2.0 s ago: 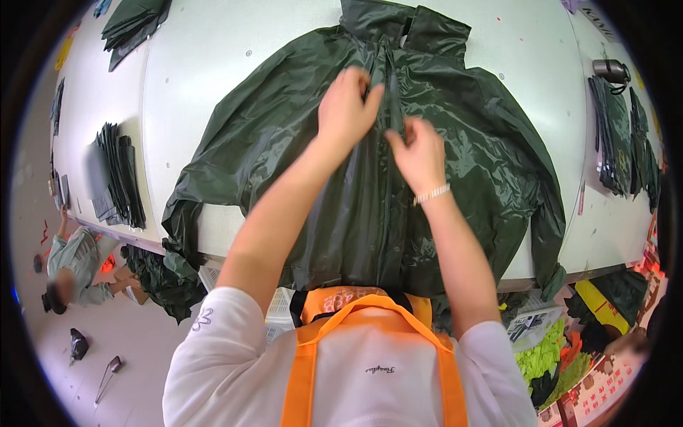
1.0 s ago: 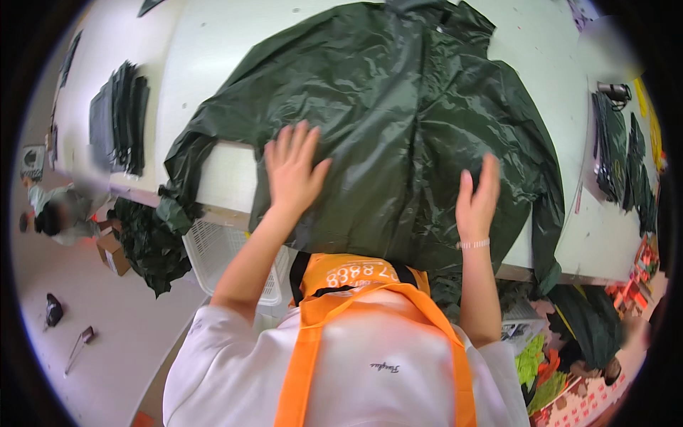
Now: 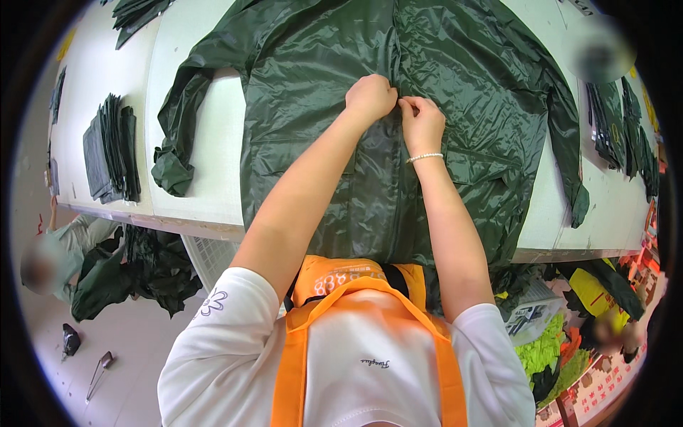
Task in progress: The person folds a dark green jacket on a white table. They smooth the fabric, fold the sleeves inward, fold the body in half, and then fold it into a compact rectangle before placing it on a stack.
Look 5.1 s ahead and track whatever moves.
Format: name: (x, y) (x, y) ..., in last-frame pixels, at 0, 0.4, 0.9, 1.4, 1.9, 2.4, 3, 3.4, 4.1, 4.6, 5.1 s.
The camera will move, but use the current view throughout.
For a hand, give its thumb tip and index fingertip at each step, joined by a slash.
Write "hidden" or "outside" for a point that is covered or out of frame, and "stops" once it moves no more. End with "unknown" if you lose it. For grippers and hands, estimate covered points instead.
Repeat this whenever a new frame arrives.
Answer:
dark green jacket: (393, 107) (393, 104) (393, 119) (395, 134) (391, 121) (396, 121) (395, 127) (398, 131) (457, 104) (416, 94) (405, 101)
small thread snips: (581, 166) (581, 166) (581, 166) (581, 166) (581, 166) (581, 166) (581, 166) (581, 166) (581, 166) (581, 166) (585, 141)
left hand: (397, 89)/(382, 96) (393, 83)/(389, 98) (388, 185)/(366, 192) (392, 182)/(383, 197) (344, 216)/(336, 184) (365, 157)/(351, 131) (388, 225)/(369, 234) (389, 223)/(370, 233) (374, 196)/(367, 163) (368, 205)/(360, 171) (385, 202)/(374, 168)
right hand: (401, 101)/(405, 101) (393, 102)/(399, 102) (401, 187)/(415, 194) (390, 202)/(396, 201) (446, 207)/(465, 190) (449, 149)/(468, 134) (394, 234)/(398, 229) (384, 234)/(391, 232) (577, 162)/(593, 163) (582, 179)/(583, 177) (580, 144)/(583, 143)

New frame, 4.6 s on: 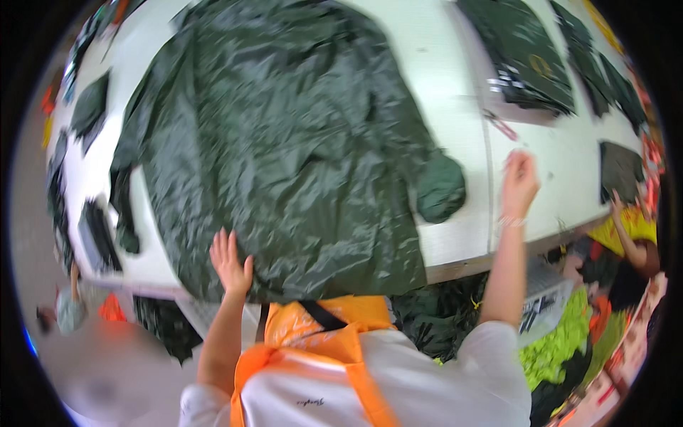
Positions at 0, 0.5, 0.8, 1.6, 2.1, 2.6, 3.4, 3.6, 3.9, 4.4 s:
dark green jacket: (272, 144) (250, 160) (223, 158) (225, 147) (222, 145) (224, 147) (213, 158) (215, 154) (238, 148) (216, 159)
small thread snips: (502, 126) (519, 104) (298, 158) (232, 173) (242, 160) (217, 183) (231, 152) (231, 142) (236, 139) (234, 196)
left hand: (250, 255)/(232, 231) (261, 251)/(241, 226) (246, 270)/(239, 243) (204, 197)/(198, 183) (219, 182)/(217, 176) (211, 175)/(211, 172) (156, 207)/(154, 207) (161, 213)/(160, 212) (156, 223)/(158, 223) (135, 250)/(132, 254)
right hand: (509, 157)/(512, 153) (512, 111)/(519, 108) (288, 154)/(295, 149) (226, 176)/(228, 171) (229, 163)/(234, 165) (216, 188)/(222, 181) (220, 161)/(230, 156) (220, 160)/(231, 157) (224, 157)/(235, 154) (220, 193)/(236, 196)

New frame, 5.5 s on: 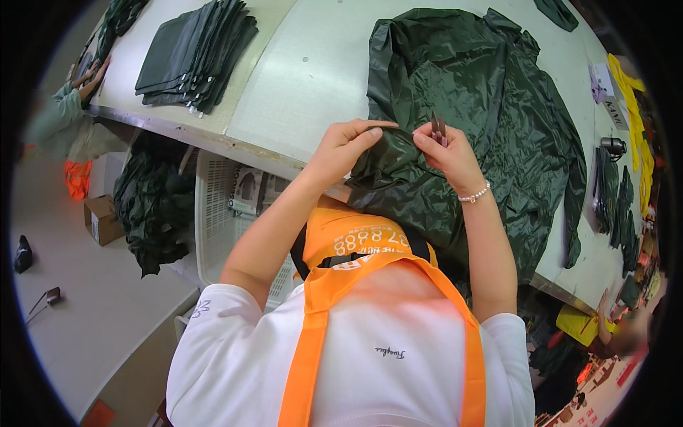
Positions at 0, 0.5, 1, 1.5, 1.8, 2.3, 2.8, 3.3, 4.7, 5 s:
dark green jacket: (480, 133) (486, 129) (491, 131) (489, 132) (490, 131) (490, 127) (500, 133) (495, 131) (478, 149) (469, 146)
small thread snips: (439, 130) (451, 127) (443, 138) (438, 127) (430, 136) (431, 134) (480, 110) hidden (461, 194) (442, 203)
left hand: (379, 135)/(390, 133) (395, 135)/(398, 138) (410, 144)/(401, 126) (402, 141)/(398, 131) (402, 130)/(400, 126) (405, 135)/(402, 127) (439, 149)/(424, 121) (385, 114)/(376, 110) (331, 150)/(323, 145) (342, 179)/(336, 170)
right hand: (415, 138)/(414, 140) (420, 131)/(422, 126) (422, 133)/(428, 130) (421, 123)/(424, 121) (428, 140)/(431, 134) (423, 136)/(430, 128) (450, 108)/(466, 103) (404, 164)/(424, 162) (440, 179)/(455, 191) (422, 193)/(436, 199)

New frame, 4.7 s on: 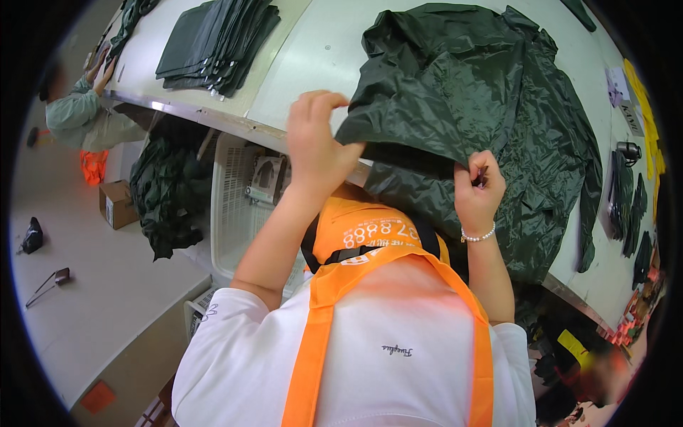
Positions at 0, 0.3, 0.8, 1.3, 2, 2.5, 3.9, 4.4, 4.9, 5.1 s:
dark green jacket: (496, 133) (487, 131) (472, 121) (457, 110) (504, 170) (503, 168) (493, 165) (506, 168) stops
small thread snips: (479, 179) (460, 189) (390, 157) (380, 156) (525, 230) (556, 192) (580, 272) (586, 271) (509, 214) (506, 210)
left hand: (352, 129)/(344, 122) (362, 158)/(356, 147) (358, 155)/(348, 151) (349, 155)/(339, 147) (368, 151)/(381, 116) (488, 234)/(497, 212) (490, 187)/(493, 177) (492, 187)/(491, 184) (497, 193)/(496, 191) (501, 195)/(501, 192)
right hand: (459, 164)/(473, 176) (440, 178)/(454, 184) (387, 162)/(399, 157) (371, 160)/(387, 157) (518, 224)/(522, 218) (549, 189)/(550, 195) (581, 260)/(578, 263) (584, 257)/(587, 260) (509, 219)/(512, 212) (506, 214)/(509, 208)

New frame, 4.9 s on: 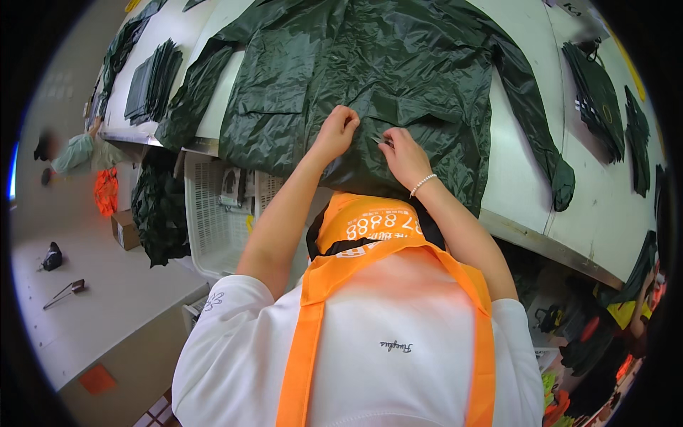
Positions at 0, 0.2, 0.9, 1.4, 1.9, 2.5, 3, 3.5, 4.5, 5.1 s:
dark green jacket: (357, 85) (355, 88) (371, 86) (384, 87) (381, 86) (387, 88) (387, 83) (386, 82) (387, 84) (377, 80)
small thread snips: (382, 140) (376, 136) (571, 206) (505, 205) (517, 175) (503, 169) (517, 187) (508, 168) (517, 177) (458, 178)
left hand: (357, 122)/(354, 120) (359, 121)/(357, 118) (261, 152)/(266, 161) (451, 134)/(461, 135) (436, 141)/(452, 140) (455, 154)/(459, 152) (462, 144)/(462, 152) (470, 167)/(466, 158) (474, 163)/(474, 155) (441, 82)/(437, 75)
right hand: (383, 146)/(388, 138) (377, 141)/(382, 135) (563, 194)/(562, 198) (479, 190)/(487, 179) (504, 166)/(511, 160) (484, 165)/(484, 173) (487, 170)/(493, 156) (495, 159)/(498, 159) (494, 179)/(499, 172) (447, 167)/(466, 171)

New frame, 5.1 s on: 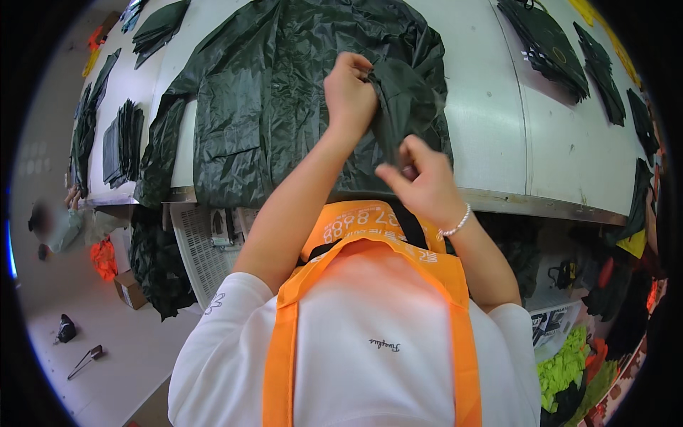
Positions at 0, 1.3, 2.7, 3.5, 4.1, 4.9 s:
dark green jacket: (309, 101) (325, 106) (330, 108) (310, 75) (311, 83) (315, 108)
small thread snips: (410, 171) (503, 187) (502, 187) (383, 115) (381, 132) (370, 183)
left hand: (373, 83)/(367, 77) (399, 124)/(402, 121) (437, 179)/(438, 174) (286, 105)/(271, 81) (281, 134)/(273, 105) (313, 181)/(315, 163)
right hand: (396, 163)/(416, 162) (461, 183)/(486, 170) (477, 171)/(481, 167) (392, 114)/(384, 87) (387, 123)/(384, 100) (373, 182)/(369, 174)

